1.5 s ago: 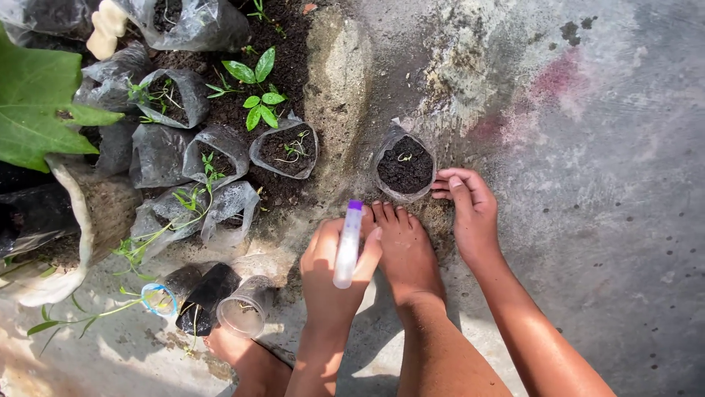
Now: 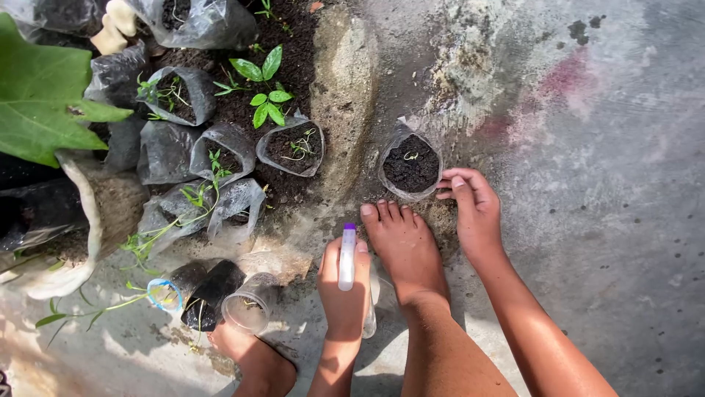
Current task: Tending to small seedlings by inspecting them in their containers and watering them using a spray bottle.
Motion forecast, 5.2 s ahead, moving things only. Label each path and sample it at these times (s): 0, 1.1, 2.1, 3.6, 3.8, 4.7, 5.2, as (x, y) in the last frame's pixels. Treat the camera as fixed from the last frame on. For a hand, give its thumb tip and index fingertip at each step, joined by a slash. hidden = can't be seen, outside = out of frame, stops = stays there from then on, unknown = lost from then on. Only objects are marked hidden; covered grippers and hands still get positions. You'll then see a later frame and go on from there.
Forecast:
clear spray bottle with purple nozzle: (349, 262) (367, 269) (395, 293) (350, 242) (346, 221) (344, 207) (336, 208)
left hand: (362, 247)/(356, 244) (386, 262)/(368, 252) (422, 296)/(394, 290) (371, 218)/(363, 213) (369, 203)/(359, 206) (374, 187)/(357, 182) (354, 186)/(357, 189)
right hand: (456, 179)/(445, 174) (456, 177)/(446, 174) (460, 176)/(448, 173) (459, 178)/(449, 174) (456, 179)/(445, 175) (454, 180)/(448, 173) (442, 188)/(448, 163)

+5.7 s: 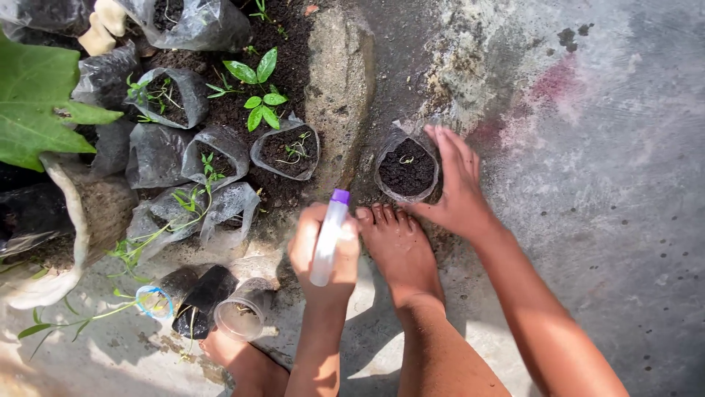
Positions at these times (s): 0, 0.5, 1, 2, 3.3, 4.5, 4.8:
clear spray bottle with purple nozzle: (328, 240) (359, 244) (355, 236) (332, 237) (319, 250) (318, 276) (338, 297)
plastic soil bag with tiny pale sprout: (407, 168) (411, 166) (412, 165) (416, 167) (304, 0) (258, 14) (253, 10)
left hand: (355, 222)/(344, 215) (385, 230)/(363, 206) (379, 214)/(367, 203) (356, 221)/(353, 214) (338, 228)/(323, 214) (343, 260)/(315, 233) (360, 277)/(335, 263)
right hand: (410, 204)/(438, 128) (405, 198)/(408, 128) (403, 193)/(415, 128) (413, 192)/(419, 137) (318, 48)/outside (312, 54)/outside (312, 57)/outside

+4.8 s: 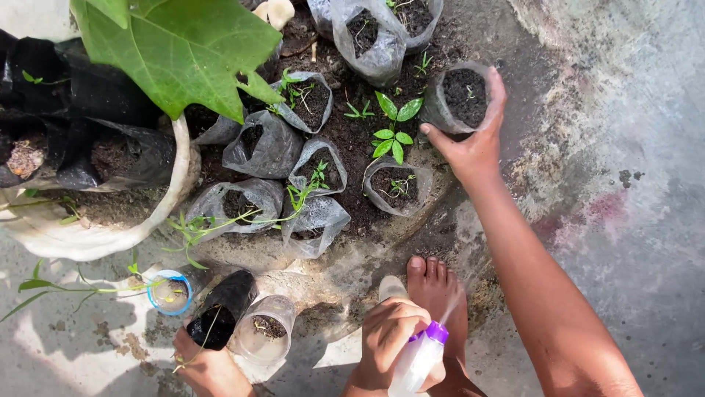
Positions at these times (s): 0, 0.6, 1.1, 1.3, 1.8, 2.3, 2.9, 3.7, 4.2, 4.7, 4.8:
clear spray bottle with purple nozzle: (416, 358) (423, 366) (427, 367) (430, 367) (384, 354) (384, 335) (380, 327) (381, 313) (348, 321) (391, 365) (408, 362)
plastic soil bag with leafy green seedling: (321, 13) (321, 13) (321, 13) (321, 13) (321, 13) hidden hidden hidden hidden (524, 132) (526, 161)
left hand: (439, 343)/(424, 324) (442, 353)/(430, 335) (440, 350)/(429, 338) (439, 349)/(431, 333) (404, 340)/(393, 324) (397, 324)/(382, 319) (394, 314)/(380, 306) (403, 303)/(390, 292) (359, 302)/(350, 294) (415, 355)/(412, 337) (429, 353)/(433, 332)
right hand: (422, 130)/(493, 75) (510, 141)/(508, 116) (485, 114)/(441, 113) (450, 129)/(414, 131) (443, 88)/(408, 93) (326, 62)/(321, 16) (351, 135)/(353, 114) (402, 334)/(408, 316) (394, 264)/(403, 254) (570, 142)/(573, 146) (559, 183)/(558, 185)

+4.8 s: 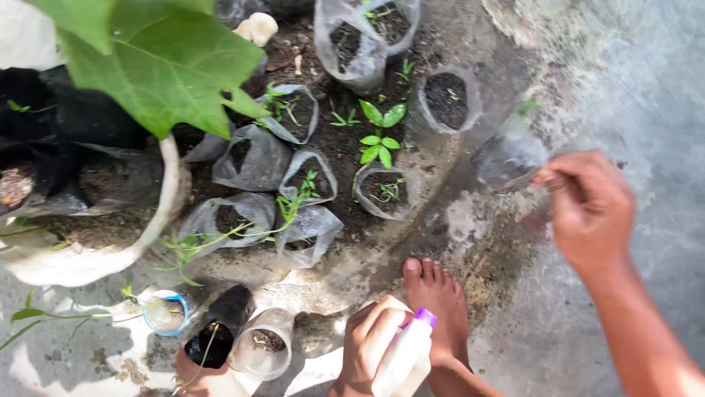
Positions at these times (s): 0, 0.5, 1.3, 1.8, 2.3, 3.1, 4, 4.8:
clear spray bottle with purple nozzle: (403, 354) (448, 352) (485, 331) (497, 319) (510, 297) (562, 312) (555, 292) (550, 281)
plastic soil bag with leafy green seedling: (510, 154) (509, 212) (530, 221) (519, 222) stops
left hand: (424, 345)/(426, 324) (464, 349)/(469, 321) (510, 331)/(507, 295) (517, 304)/(499, 299) (529, 291)/(515, 287) (618, 380)/(561, 266) (499, 232)/(486, 237) (494, 231)/(482, 238)
right hand: (546, 174)/(545, 176) (508, 250)/(513, 243) (539, 225)/(546, 222) (538, 223)/(541, 220) (566, 245)/(568, 236) (534, 339)/(557, 262) (544, 280)/(538, 275) (541, 269)/(535, 271)

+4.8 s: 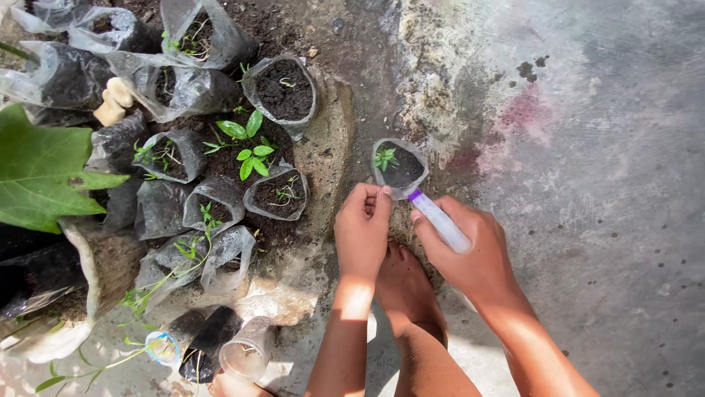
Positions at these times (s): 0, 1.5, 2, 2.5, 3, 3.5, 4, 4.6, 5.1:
clear spray bottle with purple nozzle: (439, 222) (444, 223) (446, 224) (446, 229) (452, 227) (440, 226) (435, 227) (404, 279) (418, 284)
left hand: (387, 189)/(384, 198) (386, 192)/(382, 200) (384, 191)/(381, 200) (383, 191)/(381, 201) (383, 192)/(381, 200) (384, 192)/(381, 200) (385, 190)/(382, 199) (305, 187)/(339, 162) (288, 189)/(321, 165)
right hand: (418, 215)/(426, 216) (425, 218)/(431, 210) (425, 219)/(431, 213) (427, 224)/(433, 208) (430, 222)/(434, 205) (420, 219)/(428, 215) (415, 223)/(425, 221) (386, 284)/(384, 266) (393, 282)/(392, 268)

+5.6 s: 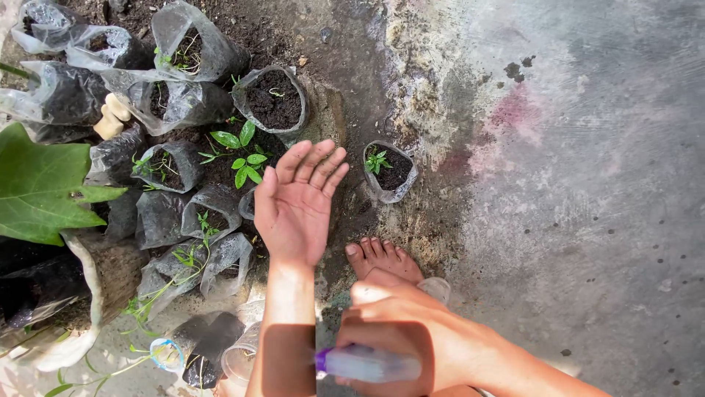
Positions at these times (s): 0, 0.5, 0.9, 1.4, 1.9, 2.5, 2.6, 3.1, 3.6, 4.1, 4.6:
clear spray bottle with purple nozzle: (369, 364) (360, 329) (381, 358) (408, 289) (353, 340) (388, 267) (386, 267) (372, 313) (363, 320) (374, 314) (363, 318)
left hand: (270, 170)/(308, 146) (265, 135)/(313, 111) (275, 130)/(323, 106) (280, 128)/(328, 108) (376, 189)/(372, 164) (374, 180)/(366, 128) (375, 179)/(366, 127) (375, 175)/(361, 118) (380, 176)/(366, 119) (392, 177)/(377, 119) (366, 172)/(368, 123)
right hand: (357, 386)/(347, 355) (351, 354)/(336, 328) (378, 379)/(358, 350) (376, 305)/(374, 283) (348, 357)/(345, 333) (363, 271)/(368, 251) (363, 264)/(364, 244) (352, 329)/(350, 312) (342, 330)/(344, 310) (329, 358)/(320, 357) (350, 333)/(338, 305)

